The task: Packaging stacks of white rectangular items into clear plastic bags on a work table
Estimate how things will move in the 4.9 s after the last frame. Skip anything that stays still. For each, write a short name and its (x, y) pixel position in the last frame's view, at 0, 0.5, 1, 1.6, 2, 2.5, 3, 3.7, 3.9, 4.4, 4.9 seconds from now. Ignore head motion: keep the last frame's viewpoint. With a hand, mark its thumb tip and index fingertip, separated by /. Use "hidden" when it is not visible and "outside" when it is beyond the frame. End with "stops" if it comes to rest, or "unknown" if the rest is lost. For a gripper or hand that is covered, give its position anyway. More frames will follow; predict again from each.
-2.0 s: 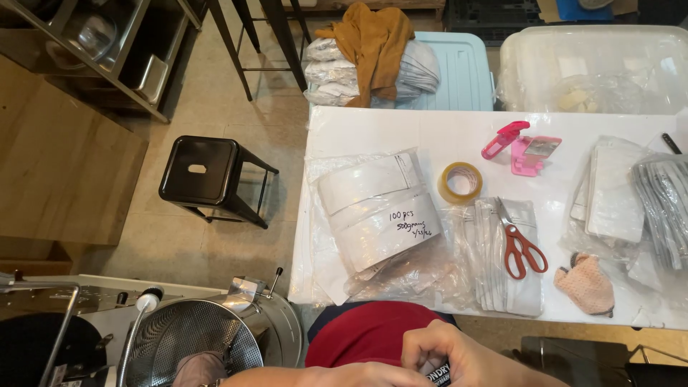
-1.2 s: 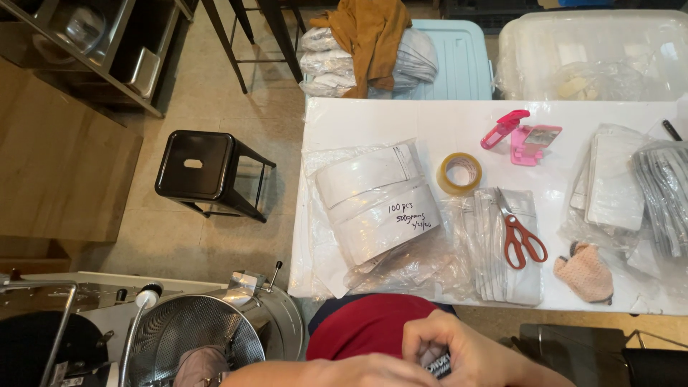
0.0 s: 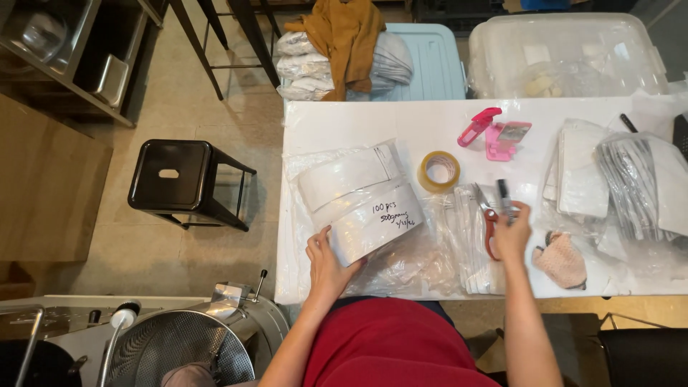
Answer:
black marker pen: (504, 200) (448, 208) stops
wrapped bundle of white pouches labelled 100 pcs: (358, 204) (359, 204) (357, 204) (357, 202) (357, 184) (359, 137) stops
left hand: (365, 263)/(331, 228) (368, 267)/(319, 229) (345, 256)/(326, 242) (337, 218)/(338, 228) (339, 200)/(333, 205) (328, 135)/(323, 145) (327, 140)/(322, 150) (307, 164)/(301, 163) (305, 204)/(299, 197) (340, 260)/(323, 242) (362, 269)/(365, 258)
right hand: (506, 218)/(512, 204) (436, 225)/(441, 209) (421, 212)/(421, 203) (398, 184)/(409, 190) (397, 174)/(408, 175) (389, 142)/(411, 140) (389, 146)/(407, 147) (397, 162)/(414, 157) (406, 198)/(417, 187) (401, 235)/(409, 218) (461, 237)/(472, 223)

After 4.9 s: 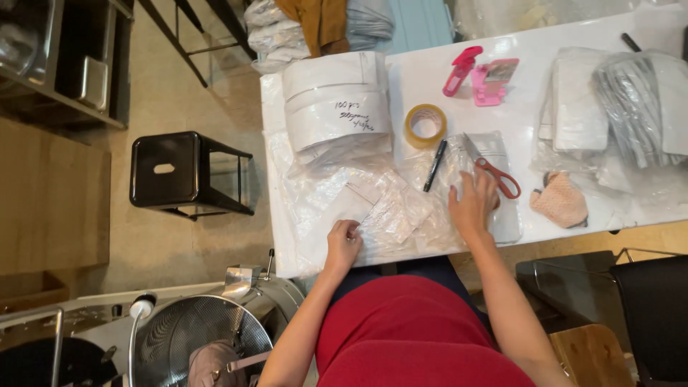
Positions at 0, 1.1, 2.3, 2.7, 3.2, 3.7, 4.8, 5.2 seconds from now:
red-handled scissors: (489, 170) (527, 152) (519, 159) stops
clear bag of fanned grey-white pouches: (642, 110) (642, 110) outside outside outside (675, 81) (605, 108) (605, 108)
clear plastic bag: (572, 110) (572, 110) (572, 110) (572, 110) (615, 114) (633, 151) (419, 190) (413, 202)
small stack of white pouches: (579, 101) (579, 101) (579, 101) (579, 101) (636, 103) outside (423, 181) (409, 196)
thick fanned stack of white pouches: hidden hidden (653, 124) (653, 124) (678, 128) outside (488, 157) (464, 170)
pink phone stand with mirror: (492, 83) (492, 83) (492, 83) (492, 83) (492, 83) (492, 83) (502, 67) (531, 52)
left hand: (357, 235)/(359, 224) (468, 196)/(470, 180) (518, 178)/(515, 173) (571, 145)/(583, 127) outside outside (407, 182)/(409, 163) (405, 192)/(414, 202)
right hand: (453, 189)/(462, 173) (524, 158)/(535, 145) outside outside outside outside (497, 68)/(509, 41) (477, 75)/(509, 21)

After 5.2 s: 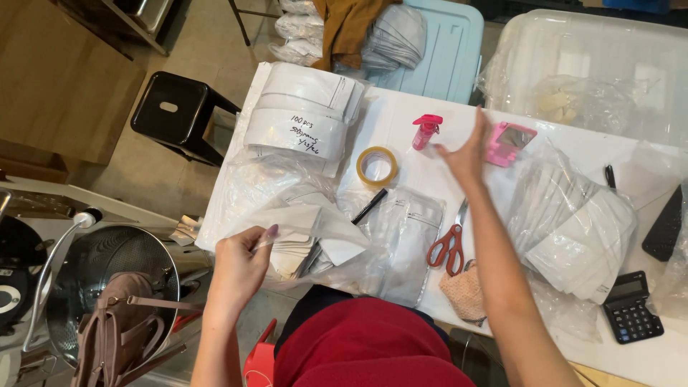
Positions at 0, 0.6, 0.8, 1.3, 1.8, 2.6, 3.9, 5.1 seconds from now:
clear plastic bag: (312, 239) (311, 240) (309, 242) (304, 242) (297, 243) (316, 240) (323, 254) (328, 247)
small stack of white pouches: (288, 234) (292, 235) (289, 239) (284, 237) (268, 245) (292, 252) (307, 266) (473, 234)
thick fanned stack of white pouches: (337, 234) (342, 232) (342, 235) (330, 231) (320, 227) stops
pink spray bottle: (426, 131) (447, 113) stops
roll of yellowish packing tape: (377, 167) (377, 167) (377, 167) (378, 152) (393, 121) stops
left hand: (270, 231)/(277, 243) (296, 233)/(304, 248) (291, 233)/(301, 234) (269, 237)/(284, 234) (298, 256)/(310, 252) (297, 289)/(301, 288) (261, 257)/(298, 260) (278, 255)/(245, 266)
right hand: (438, 145)/(482, 107) (429, 124)/(445, 115) (427, 127)/(462, 119) (379, 174)/(387, 143) (377, 229)/(376, 224) (298, 269)/(286, 229) (290, 281)/(292, 244) (460, 232)/(474, 226)

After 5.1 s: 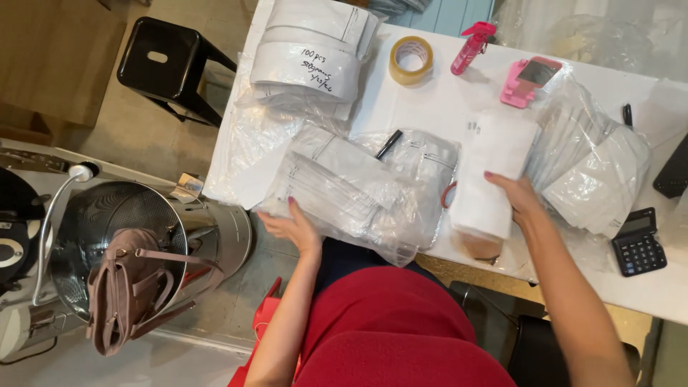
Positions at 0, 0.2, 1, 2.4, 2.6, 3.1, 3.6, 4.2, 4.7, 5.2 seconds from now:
clear plastic bag: (344, 193) (333, 192) (333, 192) (329, 177) (338, 175) (335, 171) (340, 183) (340, 168) (330, 181) (275, 181)
small stack of white pouches: (491, 175) (473, 169) (464, 166) stops
thick fanned stack of white pouches: (342, 181) (342, 181) (321, 180) (318, 149) (319, 146) (326, 149) (400, 190) (508, 137) (430, 144) (429, 141)
left hand: (296, 199)/(262, 211) (378, 208)/(311, 186) (390, 222)/(368, 184) (286, 170)/(266, 174) (275, 163)/(277, 166) (267, 153)/(276, 157) (269, 159)/(278, 156) (244, 151)/(250, 155) (257, 159)/(258, 162) (190, 177)/(201, 170)
right hand: (480, 173)/(491, 168) (460, 164)/(482, 156) (342, 198)/(331, 170) (325, 175)/(345, 140) (322, 165)/(343, 140) (351, 159)/(352, 161) (389, 191)/(389, 196) (499, 163)/(515, 167) (396, 161)/(444, 137) (406, 162)/(444, 141)

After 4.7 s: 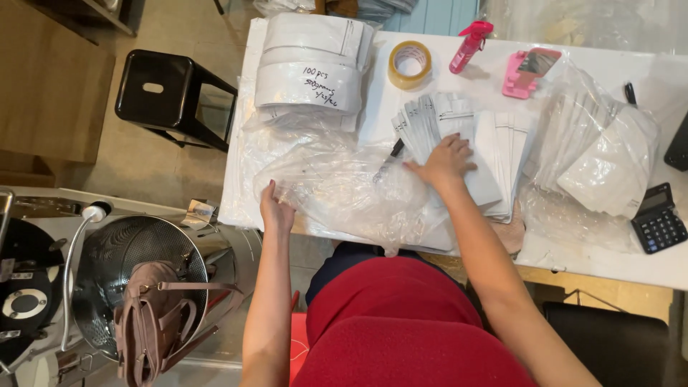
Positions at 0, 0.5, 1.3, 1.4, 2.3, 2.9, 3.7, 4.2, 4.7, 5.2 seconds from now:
clear plastic bag: (346, 193) (293, 201) (203, 200) (213, 185) (351, 138) (351, 110) (347, 134) (341, 142) (313, 134) (313, 145)
peach cloth with grey trim: (509, 233) (509, 233) (509, 233) (509, 233) (498, 235) (578, 210) (454, 112) (380, 67) (378, 80) (384, 100)
left hand: (272, 180)/(272, 182) (210, 207)/(220, 198) (128, 215)/(144, 193) (132, 199)/(150, 178) (273, 89)/(272, 88) (405, 162)/(396, 131) (260, 95)/(261, 106) (277, 97)/(278, 95) (235, 79)/(232, 83) (254, 200)/(287, 216)
right hand: (411, 167)/(457, 137) (424, 167)/(458, 141) (366, 182)/(377, 155) (351, 185)/(358, 165) (498, 232)/(517, 221) (607, 214)/(598, 222) (435, 52)/(439, 57) (348, 37)/(360, 39) (373, 44)/(373, 41) (384, 58)/(389, 73)

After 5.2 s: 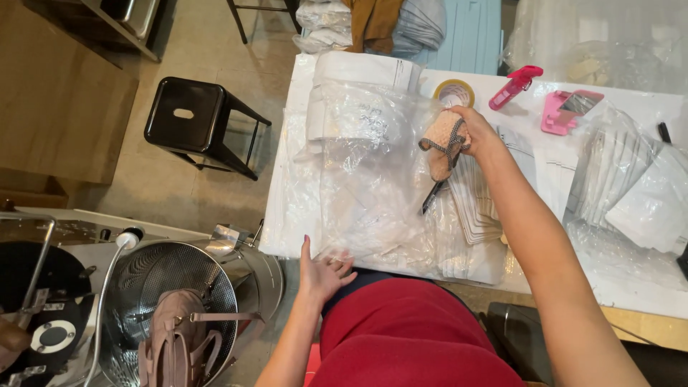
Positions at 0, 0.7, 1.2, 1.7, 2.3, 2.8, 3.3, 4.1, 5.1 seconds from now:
clear plastic bag: (371, 183) (365, 208) (370, 205) (402, 226) (380, 282) (348, 224) (351, 224) (341, 220) (345, 223)
peach cloth with grey trim: (445, 142) (459, 203) (466, 204) (498, 204) (484, 212) (452, 226) (426, 285) (410, 309) (425, 292)
left hand: (304, 234)/(330, 249) (278, 224)/(256, 235) (365, 273)/(357, 267) (333, 300)/(285, 282) (233, 249)/(225, 235) (258, 190)/(254, 181) (259, 178)/(250, 164) (278, 265)/(276, 261) (268, 249)/(256, 244)
right hand: (443, 102)/(445, 115) (462, 165)/(462, 168) (472, 165)/(467, 169) (501, 169)/(502, 177) (483, 165)/(479, 171) (467, 210)/(460, 191) (415, 256)/(413, 256) (407, 278)/(407, 280) (422, 272)/(434, 267)

